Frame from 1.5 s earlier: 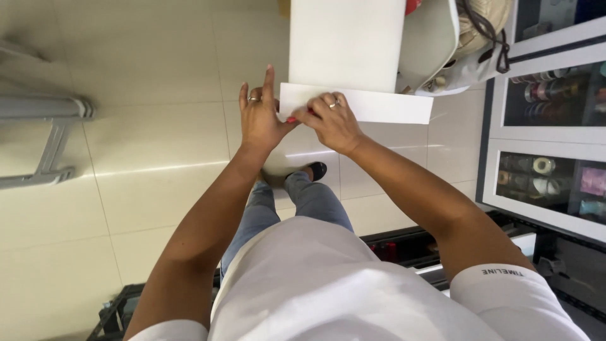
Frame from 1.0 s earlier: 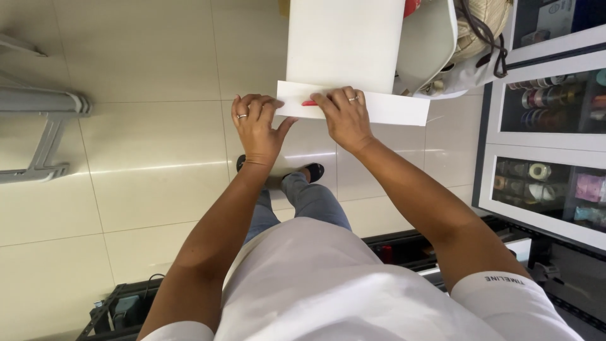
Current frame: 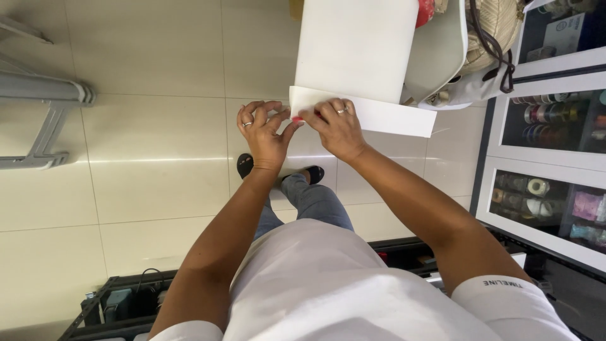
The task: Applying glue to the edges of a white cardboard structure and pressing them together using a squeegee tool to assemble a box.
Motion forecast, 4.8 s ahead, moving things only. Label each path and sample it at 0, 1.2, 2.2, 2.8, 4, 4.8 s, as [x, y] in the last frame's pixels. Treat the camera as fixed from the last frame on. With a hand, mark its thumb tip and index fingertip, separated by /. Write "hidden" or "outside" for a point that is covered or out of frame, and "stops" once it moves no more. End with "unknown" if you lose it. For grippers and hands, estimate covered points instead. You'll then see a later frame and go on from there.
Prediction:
white folded cardboard box piece: [363, 114] [363, 113] [364, 113] [363, 116] [367, 112] [379, 113]
red squeegee: [298, 118] [321, 103] [310, 97] [371, 112] [307, 109] [440, 134]
left hand: [300, 121]/[289, 113] [299, 122]/[290, 114] [302, 122]/[290, 113] [303, 124]/[292, 117] [305, 118]/[295, 114] [314, 121]/[311, 93]
right hand: [313, 118]/[302, 113] [329, 108]/[321, 99] [318, 106]/[312, 90] [375, 128]/[380, 116] [312, 132]/[313, 102] [443, 131]/[463, 119]

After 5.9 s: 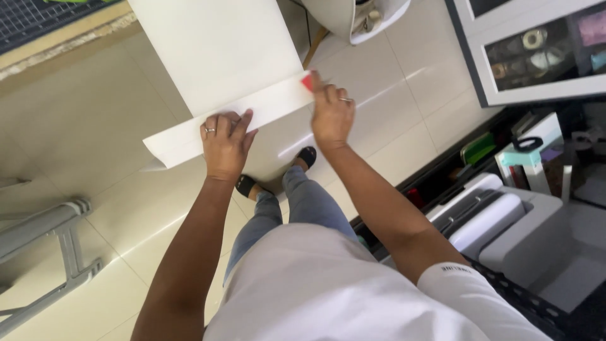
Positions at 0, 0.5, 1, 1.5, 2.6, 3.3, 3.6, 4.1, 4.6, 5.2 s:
red squeegee: [309, 83] [289, 89] [338, 92] [328, 93] [308, 84] [275, 95] [253, 104] [231, 113] [201, 127] [221, 127]
left hand: [256, 128]/[250, 113] [256, 126]/[250, 112] [282, 118]/[294, 105] [305, 105]/[314, 90] [308, 109]/[307, 59] [255, 127]/[245, 114] [254, 126]/[237, 114] [234, 135]/[215, 124] [228, 132]/[175, 114] [233, 141]/[199, 113]
right hand: [321, 99]/[313, 75] [300, 105]/[290, 84] [334, 104]/[332, 71] [337, 93]/[332, 89] [323, 81]/[313, 76] [286, 95]/[284, 90] [263, 104]/[261, 100] [243, 113]/[241, 109] [211, 128]/[204, 123] [236, 137]/[223, 115]

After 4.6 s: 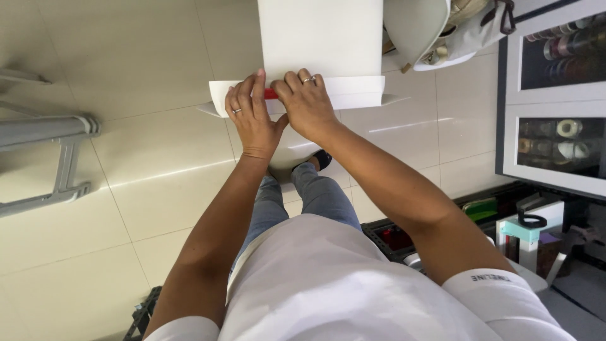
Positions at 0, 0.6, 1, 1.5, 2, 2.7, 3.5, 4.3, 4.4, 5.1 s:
red squeegee: [272, 94] [290, 101] [273, 103] [346, 95] [387, 90] [390, 86] [385, 94] [378, 88] [376, 86] [332, 90]
left hand: [290, 108]/[260, 72] [292, 118]/[281, 79] [282, 118]/[262, 78] [299, 116]/[293, 75] [312, 115]/[316, 80] [328, 113]/[334, 80] [332, 113]/[337, 100] [334, 112]/[337, 98] [336, 113]/[337, 98] [333, 114]/[319, 72]
right hand: [281, 98]/[276, 91] [298, 115]/[298, 90] [283, 118]/[279, 91] [353, 110]/[358, 94] [386, 104]/[398, 81] [393, 99]/[398, 81] [392, 99]/[389, 91] [388, 93]/[383, 86] [394, 90]/[383, 79] [343, 95]/[333, 82]

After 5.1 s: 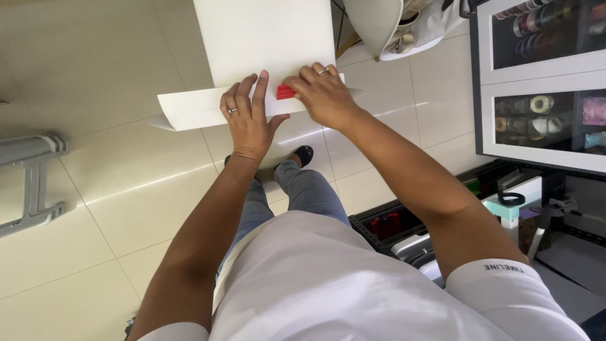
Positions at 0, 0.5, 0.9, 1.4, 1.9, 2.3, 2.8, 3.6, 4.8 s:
white folded cardboard box piece: [253, 101] [251, 101] [268, 100] [292, 95] [295, 92] [292, 94] stops
red squeegee: [286, 92] [291, 81] [337, 99] [354, 97] [324, 93] [335, 96] [251, 102] [300, 95] [337, 94]
left hand: [291, 115]/[264, 76] [229, 124]/[194, 95] [218, 128]/[153, 85] [242, 124]/[185, 85] [230, 118]/[193, 90] [221, 115]/[193, 92] [215, 111]/[194, 93] [207, 111]/[193, 95] [207, 114]/[195, 99]
right hand: [298, 95]/[286, 83] [297, 89]/[291, 68] [338, 111]/[347, 85] [351, 109]/[367, 87] [324, 113]/[334, 99] [332, 109]/[349, 101] [259, 122]/[256, 101] [301, 113]/[311, 97] [334, 108]/[347, 96]

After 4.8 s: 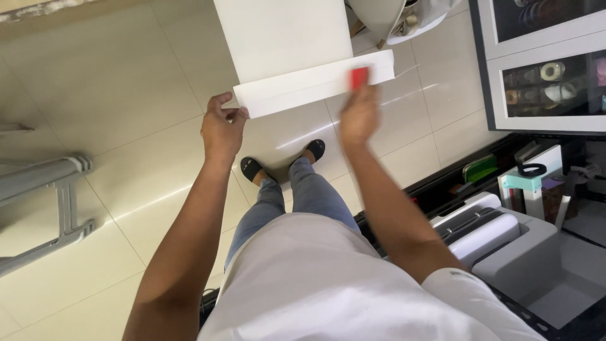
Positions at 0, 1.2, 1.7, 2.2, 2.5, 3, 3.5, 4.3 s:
red squeegee: [359, 79] [327, 81] [326, 80] [257, 108] [255, 111] [245, 105] [320, 77] [257, 97]
left hand: [241, 111]/[228, 97] [243, 110]/[228, 98] [242, 110]/[228, 95] [242, 111]/[229, 99] [242, 114]/[230, 102] [233, 104]/[232, 100] [270, 114]/[253, 108] [273, 116]/[226, 79]
right hand: [357, 93]/[369, 79] [335, 102]/[337, 84] [329, 97]/[337, 69] [273, 107]/[256, 101] [270, 109]/[257, 106] [277, 94]/[246, 97] [333, 77]/[321, 68] [281, 102]/[256, 88]

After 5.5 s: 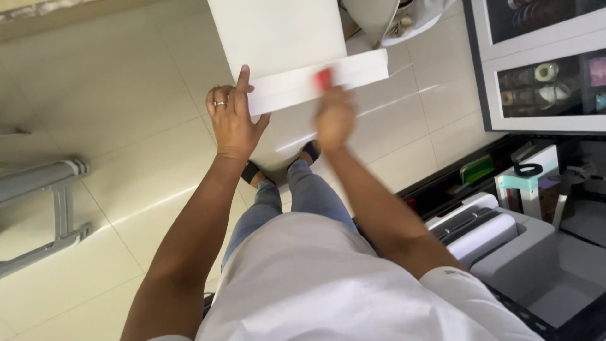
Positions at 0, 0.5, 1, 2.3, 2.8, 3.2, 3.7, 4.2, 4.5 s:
white folded cardboard box piece: [312, 83] [318, 82] [320, 81] [318, 83] [318, 83] [316, 83] [319, 82] [295, 85] [272, 91]
red squeegee: [324, 80] [272, 95] [288, 94] [318, 83] [369, 72] [343, 72] [376, 66] [370, 82] [362, 77]
left hand: [264, 110]/[243, 69] [269, 114]/[252, 65] [272, 110]/[257, 66] [269, 112]/[257, 70] [271, 111]/[259, 70] [273, 111]/[260, 69] [273, 108]/[263, 71] [295, 104]/[297, 82] [305, 101]/[304, 83]
right hand: [331, 99]/[338, 84] [282, 113]/[274, 86] [299, 111]/[291, 91] [331, 102]/[332, 90] [371, 90]/[379, 70] [350, 95]/[357, 79] [381, 82]/[391, 71] [362, 86]/[373, 72] [360, 88]/[368, 63]

